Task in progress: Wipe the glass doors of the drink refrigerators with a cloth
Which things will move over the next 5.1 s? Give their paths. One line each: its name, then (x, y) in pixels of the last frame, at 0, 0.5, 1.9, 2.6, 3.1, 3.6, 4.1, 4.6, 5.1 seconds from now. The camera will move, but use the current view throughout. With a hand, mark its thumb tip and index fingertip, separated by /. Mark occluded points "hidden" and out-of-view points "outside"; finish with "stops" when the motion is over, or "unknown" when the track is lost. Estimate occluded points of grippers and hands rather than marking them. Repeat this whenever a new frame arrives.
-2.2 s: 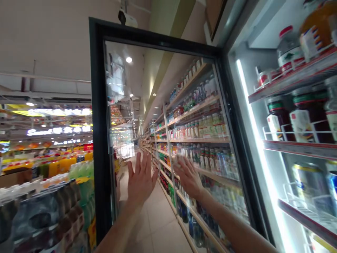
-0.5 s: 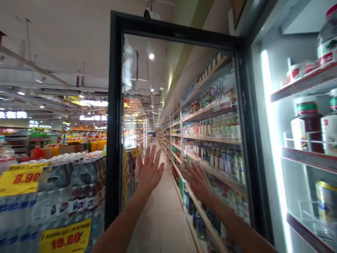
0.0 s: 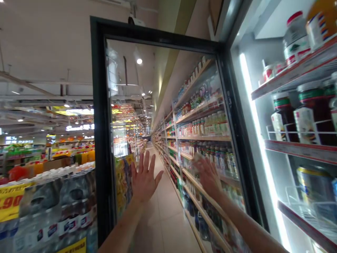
small white cloth: (197, 162) (215, 153) (183, 139) (133, 153) (164, 195) (161, 173) (143, 142) (138, 149) (161, 172)
left hand: (160, 170)/(155, 155) (158, 169)/(155, 156) (160, 171)/(155, 156) (142, 172)/(142, 157) (155, 193)/(163, 184) (155, 177)/(163, 170) (146, 155)/(152, 147) (141, 168)/(147, 160) (159, 181)/(165, 175)
right hand: (200, 172)/(195, 163) (205, 169)/(205, 158) (184, 153)/(185, 139) (176, 170)/(175, 157) (174, 171)/(173, 158) (179, 169)/(174, 158) (181, 169)/(177, 157) (181, 170)/(177, 157) (189, 165)/(187, 152)

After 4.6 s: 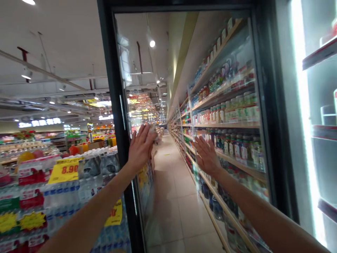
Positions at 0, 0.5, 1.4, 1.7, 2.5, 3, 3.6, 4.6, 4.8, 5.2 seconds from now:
small white cloth: (154, 134) (176, 156) (214, 148) (210, 132) (236, 136) (255, 145) (197, 163) (219, 146) (246, 128) (237, 116)
left hand: (157, 151)/(162, 144) (174, 164)/(180, 158) (207, 153)/(217, 149) (208, 137)/(215, 131) (199, 150)/(190, 129) (176, 170)/(171, 154) stops
right hand: (196, 155)/(192, 142) (206, 151)/(203, 137) (219, 149)/(221, 134) (220, 149)/(224, 133) (236, 142)/(230, 138) (238, 153)/(238, 141) (208, 176)/(201, 165) (219, 159)/(212, 150) (233, 137)/(232, 124) (221, 130)/(219, 117)

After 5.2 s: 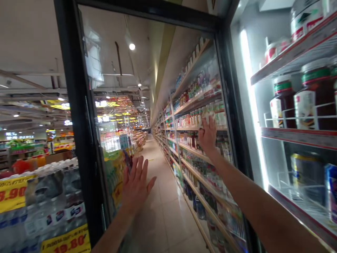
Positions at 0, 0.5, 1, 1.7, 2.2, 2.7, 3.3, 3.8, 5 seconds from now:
small white cloth: (208, 121) (183, 120) (148, 141) (157, 153) (186, 146) (181, 165) (213, 156) (218, 140) (199, 129)
left hand: (153, 175)/(147, 160) (149, 175)/(147, 160) (131, 179)/(124, 162) (120, 190)/(113, 172) (143, 188)/(137, 171) (151, 182)/(143, 167) (153, 180)/(150, 165) (157, 179)/(151, 163) (153, 177)/(150, 163)
right hand: (196, 134)/(193, 122) (180, 138)/(174, 126) (156, 158)/(145, 151) (158, 178)/(148, 171) (180, 167)/(175, 156) (188, 179)/(181, 169) (208, 170)/(205, 159) (211, 150)/(209, 138) (192, 144)/(188, 135)

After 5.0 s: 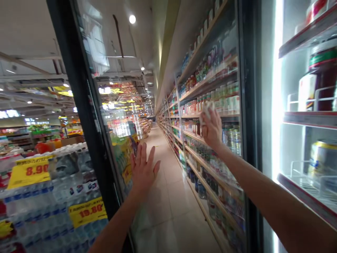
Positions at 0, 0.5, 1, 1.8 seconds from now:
small white cloth: (207, 112) (201, 109) (171, 123) (116, 147)
left hand: (158, 160)/(154, 146) (157, 160)/(154, 146) (154, 162)/(153, 148) (111, 175)/(101, 155)
right hand: (199, 129)/(194, 119) (193, 130)/(189, 119) (180, 135)/(170, 128) (126, 174)/(114, 168)

